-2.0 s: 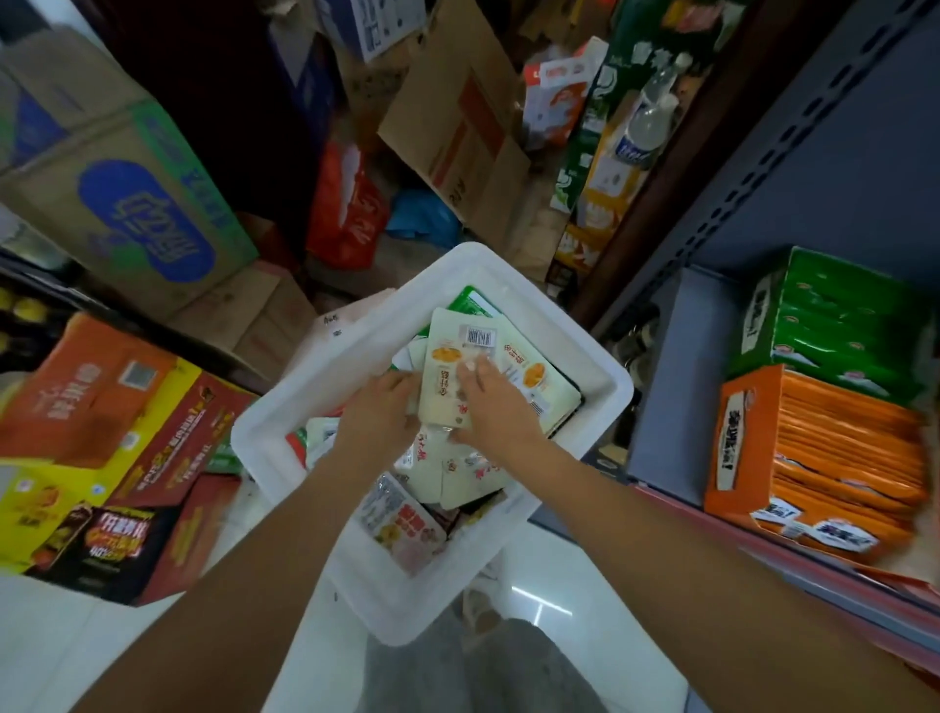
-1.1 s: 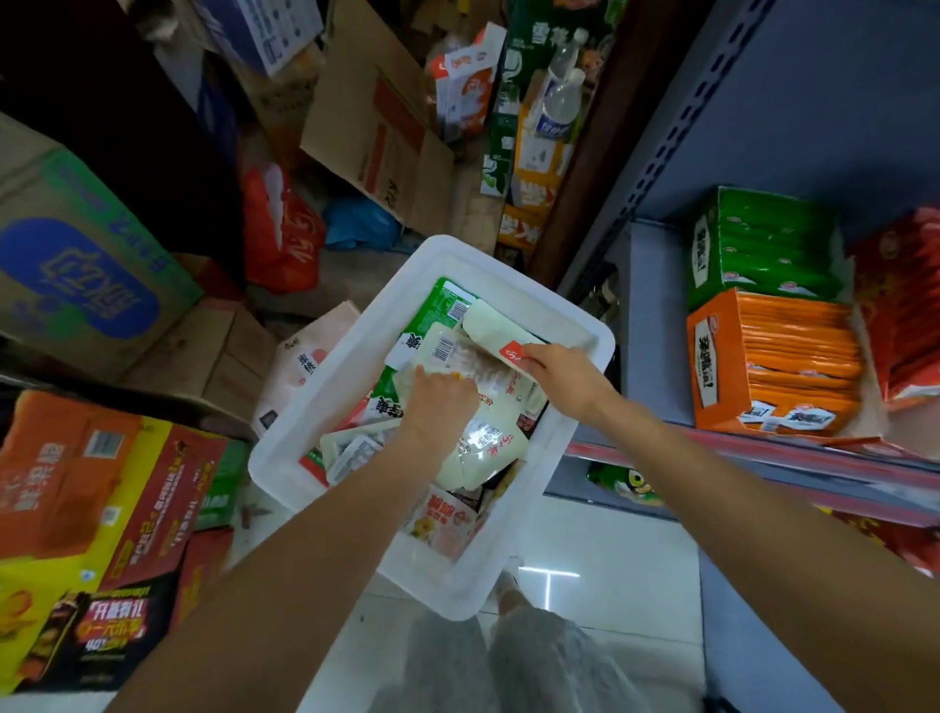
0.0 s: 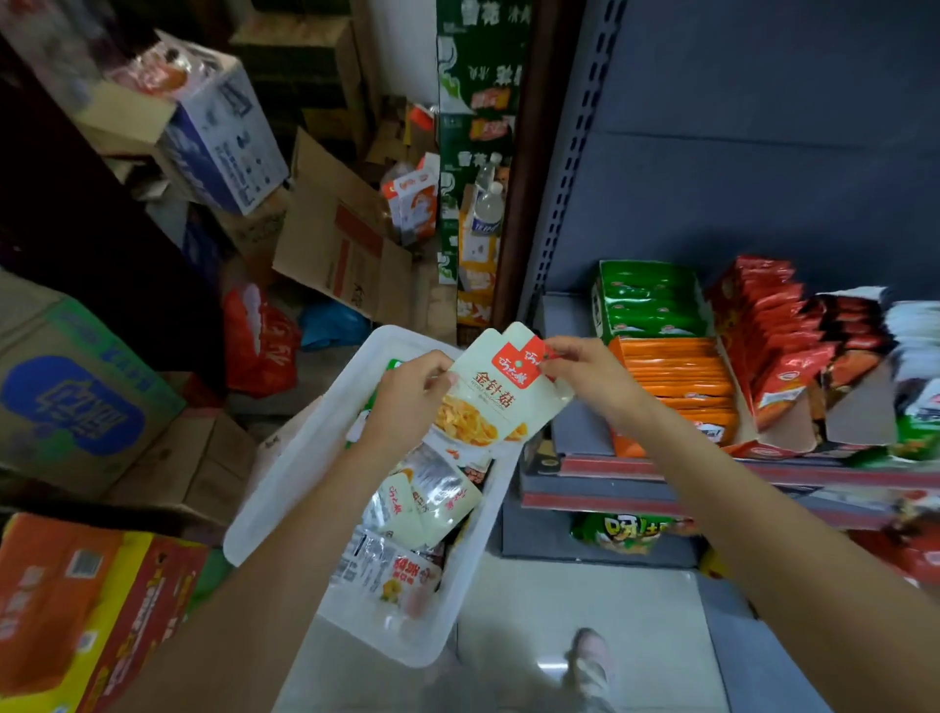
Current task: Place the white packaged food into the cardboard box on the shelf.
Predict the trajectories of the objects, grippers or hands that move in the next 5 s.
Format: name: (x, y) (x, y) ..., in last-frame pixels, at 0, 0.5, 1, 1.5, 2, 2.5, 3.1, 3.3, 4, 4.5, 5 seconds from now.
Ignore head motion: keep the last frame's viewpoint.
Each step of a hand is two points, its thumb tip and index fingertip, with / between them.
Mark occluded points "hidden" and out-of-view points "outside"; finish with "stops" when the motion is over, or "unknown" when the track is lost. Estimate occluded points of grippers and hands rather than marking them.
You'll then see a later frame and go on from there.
white enoki snack packets: (496, 391) (838, 366) outside outside outside outside outside outside outside outside outside
left hand: (454, 369)/(457, 383) (759, 330)/(760, 331) outside outside outside outside outside outside outside outside (868, 334)/(859, 321)
right hand: (539, 366)/(522, 365) (891, 313)/(871, 307) outside outside outside outside outside outside outside outside outside/(904, 307)

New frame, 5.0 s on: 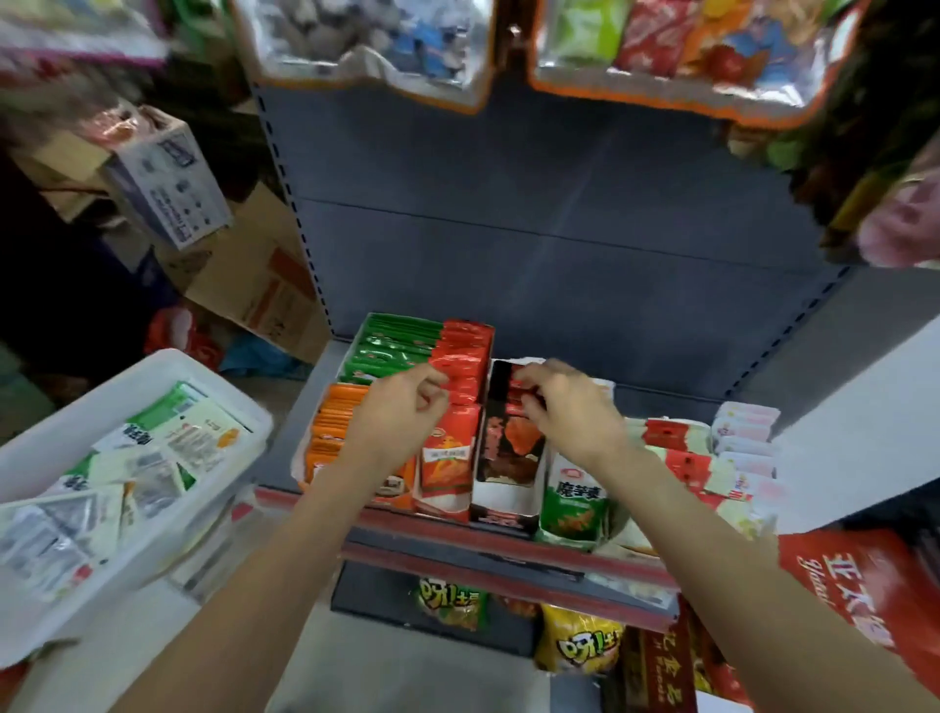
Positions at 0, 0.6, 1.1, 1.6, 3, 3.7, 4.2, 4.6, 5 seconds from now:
white enoki snack packets: (198, 437) (198, 437) (188, 439) (167, 461) (251, 376) (484, 402) (649, 368) (663, 385) (690, 408)
left hand: (440, 392)/(448, 381) (107, 454)/(115, 449) (126, 488)/(137, 435) (138, 470)/(130, 443) (215, 385)/(218, 330) (443, 399)/(432, 395) (616, 378)/(599, 382) (631, 393)/(621, 398) (658, 423)/(644, 418)
right hand: (526, 393)/(513, 374) (176, 441)/(187, 426) (168, 471)/(200, 421) (170, 458)/(190, 432) (268, 389)/(279, 373) (521, 426)/(508, 410) (693, 425)/(688, 410) (702, 468)/(707, 461) (701, 484)/(731, 432)

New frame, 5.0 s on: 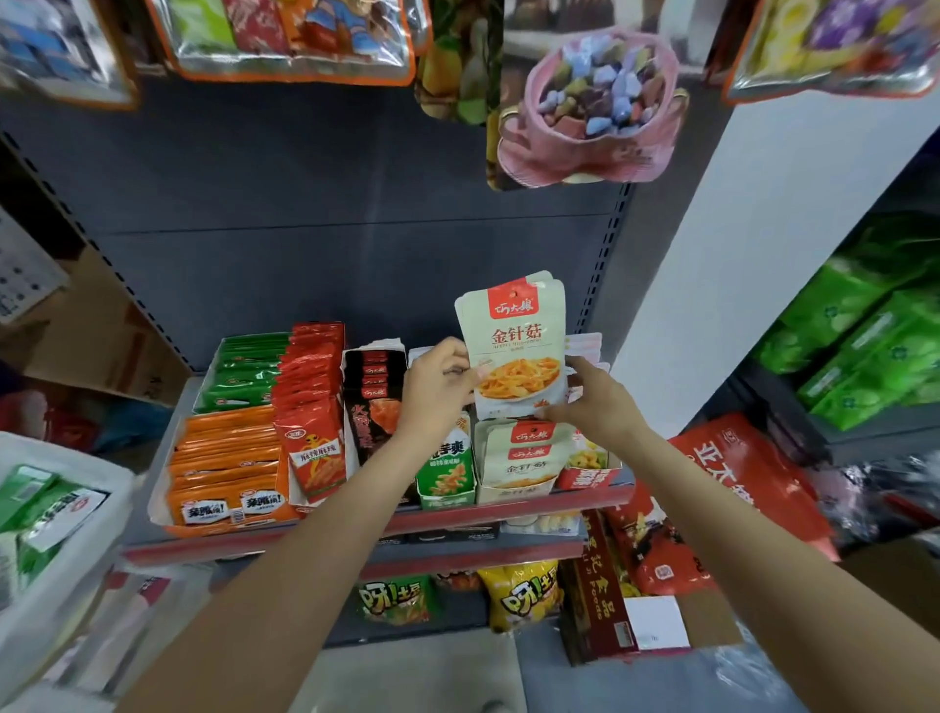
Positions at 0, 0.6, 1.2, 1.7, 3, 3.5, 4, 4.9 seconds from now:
white enoki snack packets: (515, 348) (522, 380) (520, 394) (515, 392) hidden hidden hidden hidden
left hand: (486, 368)/(475, 366) (488, 400)/(479, 399) (491, 385)/(498, 377) (487, 381)/(491, 383) outside outside outside outside
right hand: (533, 410)/(554, 360) (543, 399)/(548, 392) (555, 380)/(554, 377) (545, 377)/(538, 383) outside outside/(10, 543) (5, 552)/(19, 539) (11, 436)/(22, 428)

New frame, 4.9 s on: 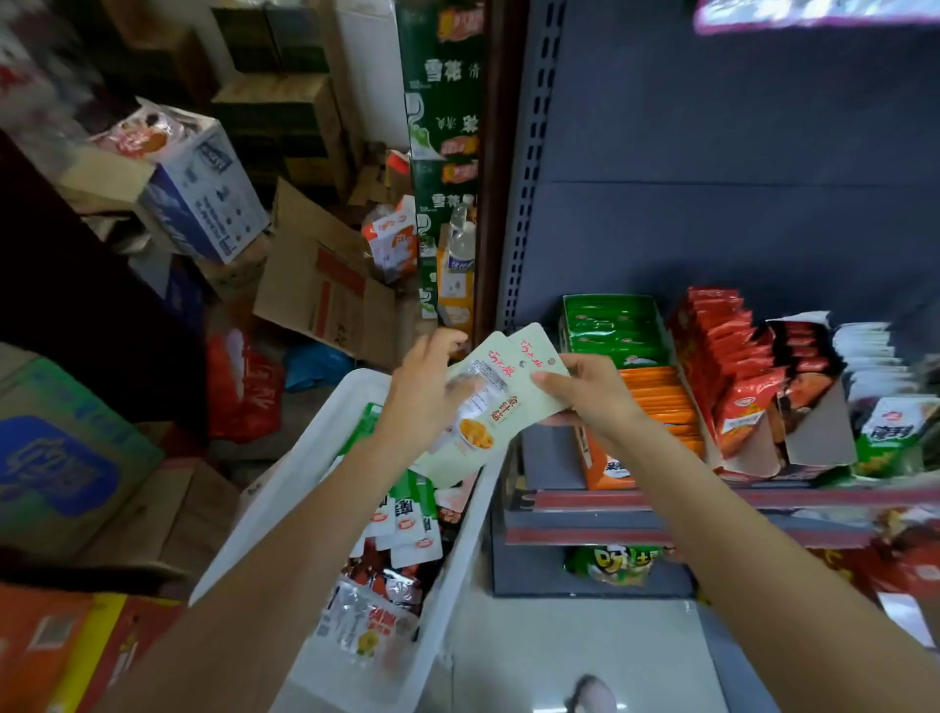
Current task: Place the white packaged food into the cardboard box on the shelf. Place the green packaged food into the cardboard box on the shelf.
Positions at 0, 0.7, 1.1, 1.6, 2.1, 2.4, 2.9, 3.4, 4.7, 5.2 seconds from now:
white enoki snack packets: (489, 403) (657, 330) (808, 322) outside outside outside outside outside outside hidden
left hand: (484, 379)/(464, 338) (632, 325)/(631, 310) (751, 324)/(753, 316) outside outside outside outside outside (798, 370)/(790, 364) (379, 493)/(372, 487)
right hand: (535, 379)/(529, 372) (673, 328)/(665, 318) (810, 335)/(808, 315) outside outside outside outside outside (859, 357)/(827, 341) (457, 475)/(443, 444)

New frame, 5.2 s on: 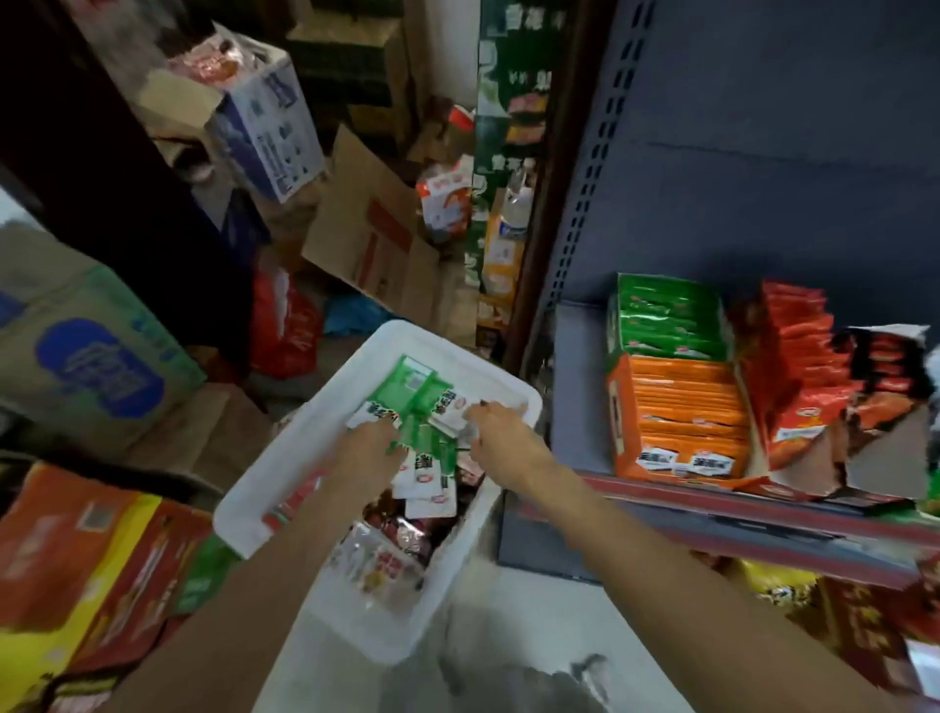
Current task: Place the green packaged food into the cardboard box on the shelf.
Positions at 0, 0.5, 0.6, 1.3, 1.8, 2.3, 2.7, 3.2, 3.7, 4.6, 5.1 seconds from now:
green konjac snack packets: (419, 404) (419, 404) (416, 418) (401, 391) (598, 388) outside outside outside outside outside outside
left hand: (399, 443)/(393, 437) (386, 462)/(379, 400) (387, 458)/(381, 404) (362, 363)/(366, 365) (616, 324)/(598, 327) (939, 398)/(932, 361) outside outside outside outside (827, 404)/(818, 386)
right hand: (479, 438)/(470, 406) (435, 442)/(455, 391) (437, 442)/(452, 416) (453, 399)/(457, 398) (624, 348)/(645, 349) outside outside outside outside outside (867, 411)/(853, 388)

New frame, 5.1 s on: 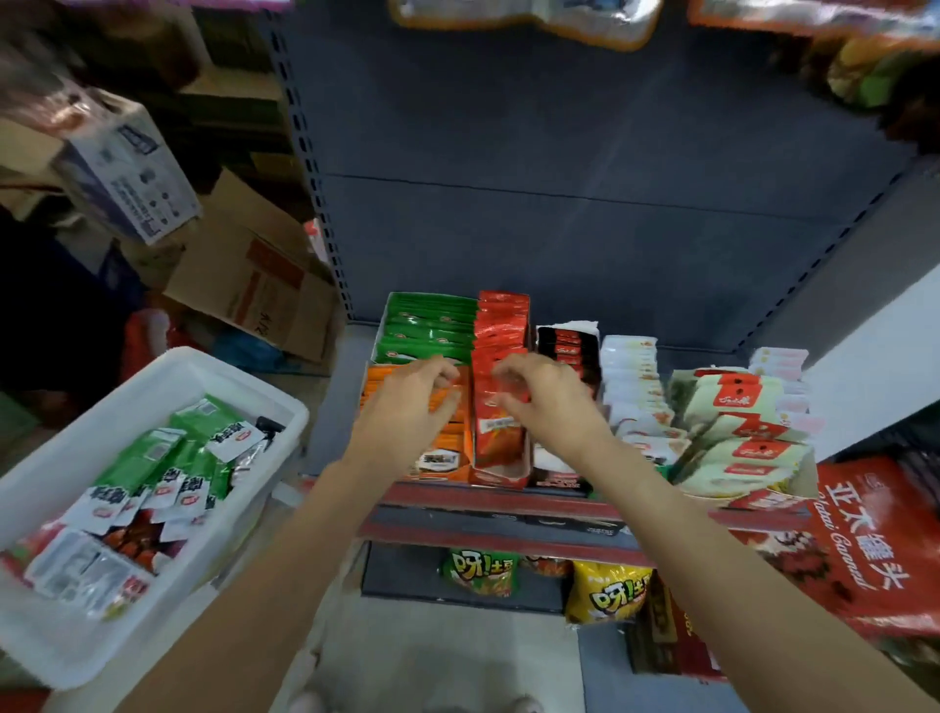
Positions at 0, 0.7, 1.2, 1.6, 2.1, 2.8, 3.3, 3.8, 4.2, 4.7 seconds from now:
green konjac snack packets: (216, 426) (216, 426) (213, 432) (175, 419) (267, 388) (542, 364) (694, 323) (677, 333) (649, 341) (637, 360)
left hand: (457, 389)/(457, 374) (153, 483)/(147, 438) (131, 476)/(135, 438) (159, 418)/(146, 412) (206, 412)/(232, 356) (524, 385)/(513, 383) (640, 455)/(617, 369) (629, 444)/(629, 400) (626, 451)/(630, 410) (623, 441)/(622, 402)
right hand: (495, 393)/(490, 374) (216, 464)/(224, 421) (215, 458)/(226, 431) (167, 432)/(156, 423) (266, 382)/(257, 377) (535, 377)/(546, 343) (687, 342)/(698, 322) (681, 347)/(685, 328) (654, 352)/(655, 334) (656, 345)/(659, 350)

